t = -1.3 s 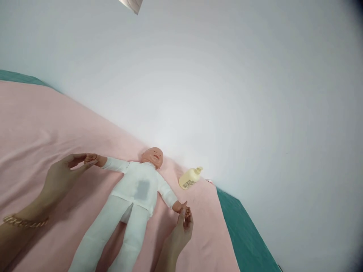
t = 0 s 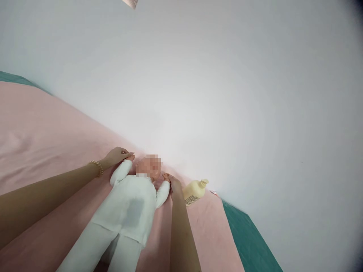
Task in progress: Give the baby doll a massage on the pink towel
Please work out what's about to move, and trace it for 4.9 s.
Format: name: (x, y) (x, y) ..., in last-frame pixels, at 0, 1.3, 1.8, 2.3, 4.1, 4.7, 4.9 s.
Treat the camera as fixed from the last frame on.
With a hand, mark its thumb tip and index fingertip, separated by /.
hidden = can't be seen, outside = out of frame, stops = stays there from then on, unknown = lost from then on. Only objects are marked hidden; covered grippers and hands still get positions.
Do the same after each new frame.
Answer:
right hand: (169, 173)/(167, 174) (165, 257)/(176, 245) (189, 191)/(191, 187) (171, 174)/(171, 175) (167, 254)/(173, 240) (175, 171)/(173, 172) (170, 172)/(168, 175)

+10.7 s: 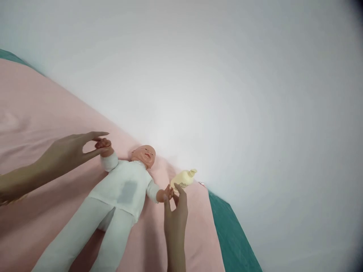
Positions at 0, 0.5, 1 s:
right hand: (168, 194)/(173, 185) (138, 237)/(147, 221) (173, 197)/(178, 193)

